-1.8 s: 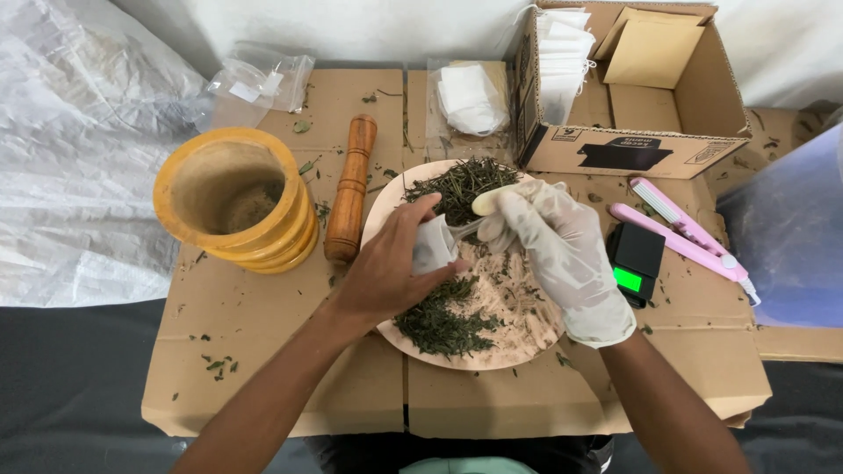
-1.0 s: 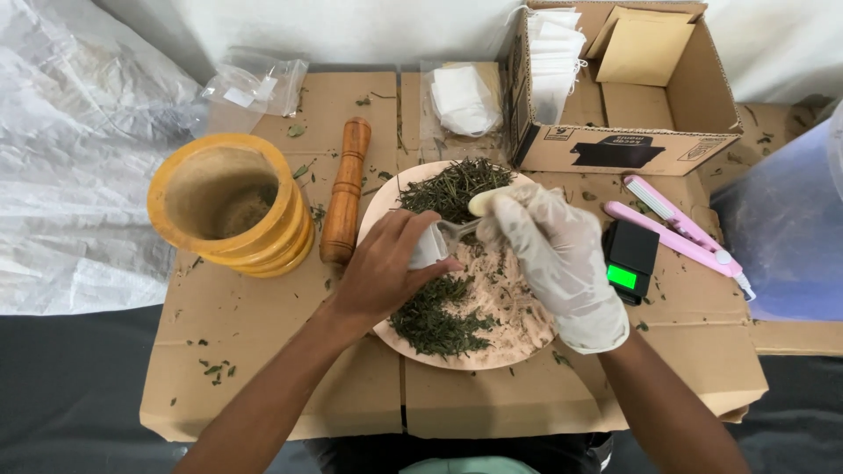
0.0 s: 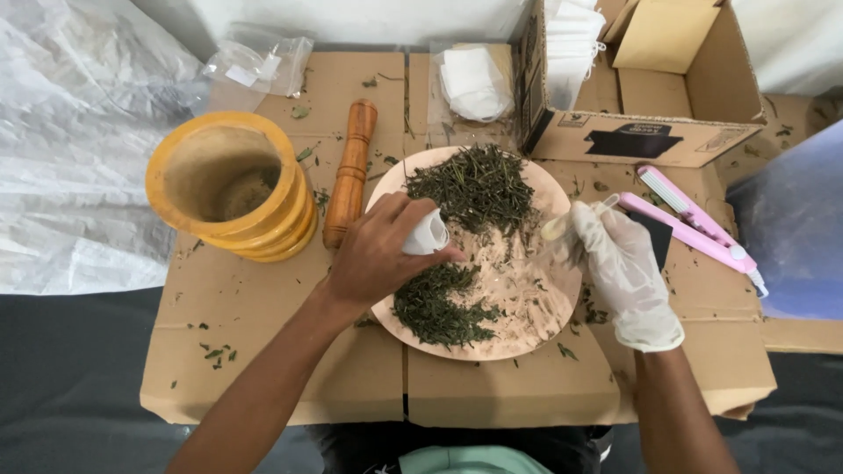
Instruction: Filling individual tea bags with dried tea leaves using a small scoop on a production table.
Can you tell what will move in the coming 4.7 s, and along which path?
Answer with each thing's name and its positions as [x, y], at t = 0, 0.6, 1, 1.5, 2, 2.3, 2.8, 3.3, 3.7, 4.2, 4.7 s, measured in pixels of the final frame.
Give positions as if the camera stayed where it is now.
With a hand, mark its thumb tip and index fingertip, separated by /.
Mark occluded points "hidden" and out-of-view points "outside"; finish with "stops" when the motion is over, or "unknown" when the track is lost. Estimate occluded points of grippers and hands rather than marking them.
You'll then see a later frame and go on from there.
white paper tea bag: [425, 234] [429, 241] [433, 234] [437, 243] [430, 251] [429, 243] [429, 226] [432, 220] [433, 221] [436, 223] [439, 224]
clear plastic spoon: [564, 230] [510, 244] [525, 234] [533, 216] [483, 223] [465, 227] [486, 213] [528, 206] [486, 288] [483, 292] [524, 255]
left hand: [462, 255]/[435, 216] [443, 264]/[446, 213] [446, 249]/[444, 211] [449, 257]/[449, 214] [454, 248]/[453, 221] [456, 249]/[450, 218] [458, 252]/[428, 176] [442, 234]/[437, 194] [447, 233]/[442, 193] [450, 235]/[445, 196] [450, 238]/[446, 199]
right hand: [554, 209]/[553, 242] [494, 224]/[493, 237] [536, 208]/[528, 225] [574, 162]/[542, 189] [491, 188]/[486, 211] [475, 200]/[468, 212] [498, 196]/[496, 195] [586, 187]/[550, 187] [501, 249]/[494, 268] [498, 254]/[484, 273] [526, 236]/[522, 255]

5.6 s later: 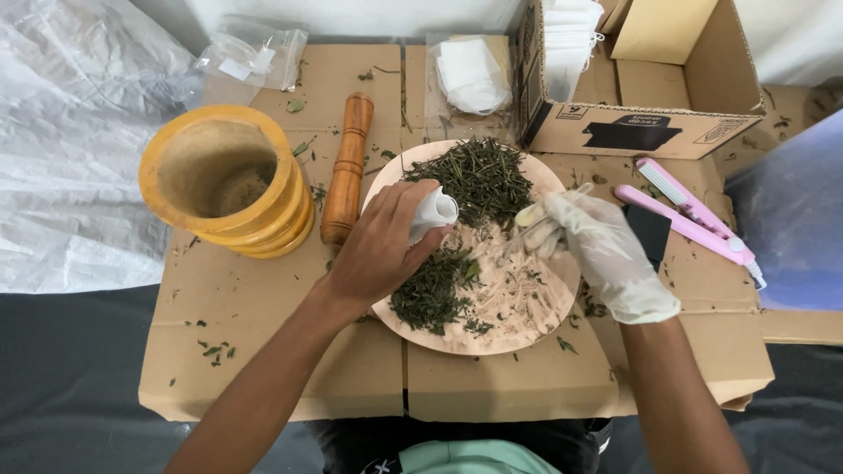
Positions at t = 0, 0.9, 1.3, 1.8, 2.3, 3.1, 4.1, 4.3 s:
clear plastic spoon: [529, 229] [509, 190] [469, 199] [469, 203] [502, 214] [494, 233] [557, 189] [542, 180]
right hand: [541, 198]/[528, 218] [527, 157]/[509, 185] [482, 175]/[466, 183] [522, 166]/[507, 177] [521, 176]/[510, 200] [506, 200]/[490, 226] [594, 151]/[557, 175] [581, 141]/[541, 168]

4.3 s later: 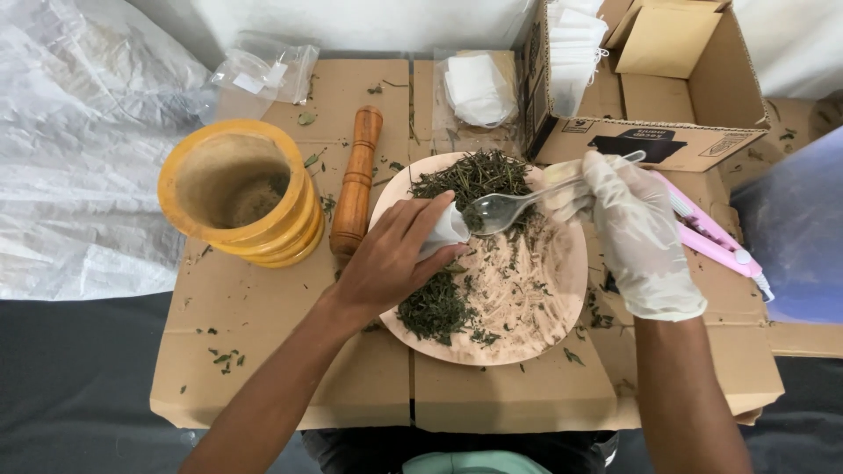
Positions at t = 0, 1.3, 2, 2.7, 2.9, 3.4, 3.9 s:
clear plastic spoon: [548, 194] [538, 250] [502, 258] [576, 208] [544, 208] [536, 218] [527, 226]
right hand: [586, 157]/[547, 182] [530, 240]/[534, 250] [521, 221]/[500, 247] [629, 169]/[582, 190] [586, 174]/[549, 193] [609, 197]/[553, 198] [575, 232]/[552, 215]

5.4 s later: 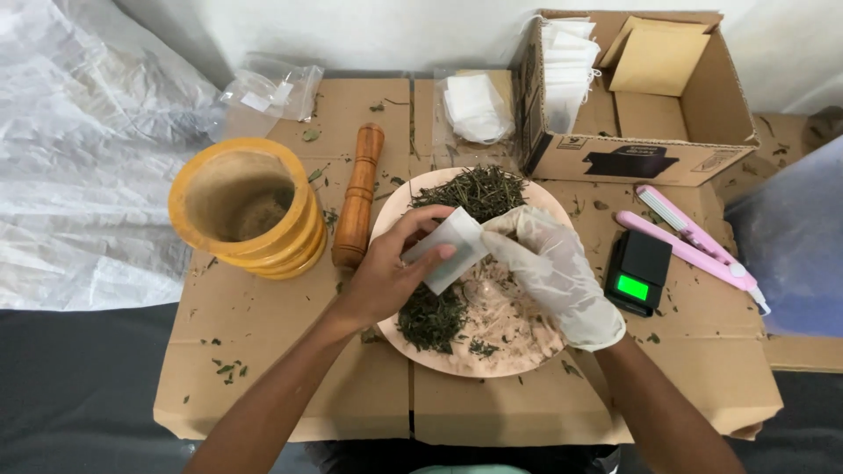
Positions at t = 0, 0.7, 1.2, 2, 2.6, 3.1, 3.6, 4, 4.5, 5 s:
white paper tea bag: [449, 249] [466, 246] [475, 246] [472, 248] [444, 239] [439, 240] [444, 255] [453, 278] [457, 286] [454, 289]
clear plastic spoon: hidden hidden hidden hidden hidden [525, 266] [519, 257] [496, 272] [498, 281] [500, 293]
left hand: [448, 250]/[446, 210] [447, 243]/[449, 238] [456, 256]/[453, 243] [453, 255]/[448, 250] [436, 244]/[436, 237] [437, 236]/[440, 218] [443, 252]/[452, 235] [451, 266]/[465, 242] [463, 274]/[472, 252] [459, 278]/[469, 257]
right hand: [473, 239]/[479, 233] [468, 256]/[472, 246] [465, 282]/[473, 256] [450, 276]/[459, 266] [498, 304]/[502, 278] [519, 293]/[526, 268] [538, 267]/[527, 252] [494, 293]/[491, 279] [489, 301]/[483, 289] [502, 307]/[499, 296]

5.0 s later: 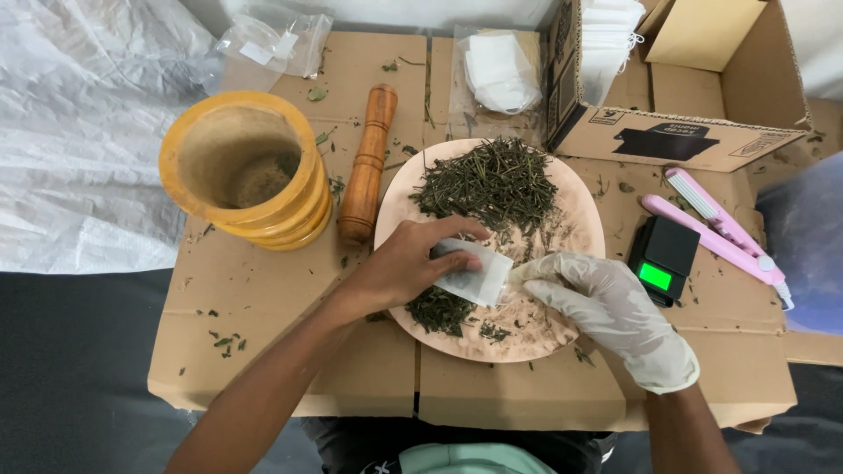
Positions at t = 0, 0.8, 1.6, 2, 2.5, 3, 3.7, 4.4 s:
left hand: [479, 260]/[491, 237] [480, 266]/[492, 249] [477, 261]/[490, 249] [469, 249]/[482, 235] [471, 250]/[486, 221] [472, 259]/[486, 231] [475, 256]/[488, 224] [480, 258]/[489, 216]
right hand: [521, 292]/[517, 279] [501, 295]/[499, 281] [522, 285]/[521, 271] [517, 284]/[518, 268] [522, 279]/[515, 269] [531, 287]/[531, 272] [514, 287]/[517, 271] [497, 284]/[499, 270]

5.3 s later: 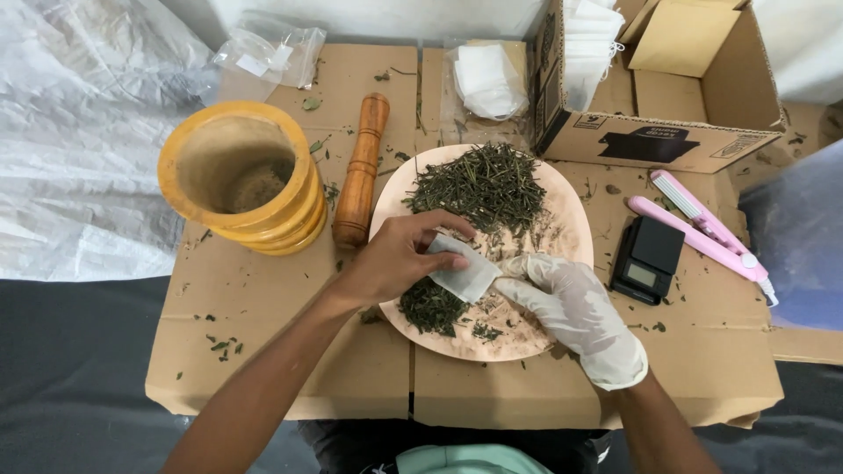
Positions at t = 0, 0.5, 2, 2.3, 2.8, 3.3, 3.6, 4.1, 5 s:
white paper tea bag: [462, 267] [450, 255] [474, 222] [481, 231] [477, 229] [478, 232] [483, 243] [491, 225] [498, 213]
left hand: [466, 259]/[476, 233] [456, 246]/[463, 208] [456, 227]/[451, 227] [458, 227]/[454, 231] [460, 222]/[456, 230] [459, 226]/[462, 234] [462, 228]/[464, 234] [461, 221]/[462, 209] [468, 232]/[467, 222]
right hand: [494, 286]/[516, 297] [519, 282]/[529, 290] [487, 222]/[485, 206] [495, 216]/[505, 208] [482, 245]/[485, 234] [488, 225]/[488, 219] [491, 226]/[491, 226] [463, 259]/[466, 235] [475, 256]/[481, 234]

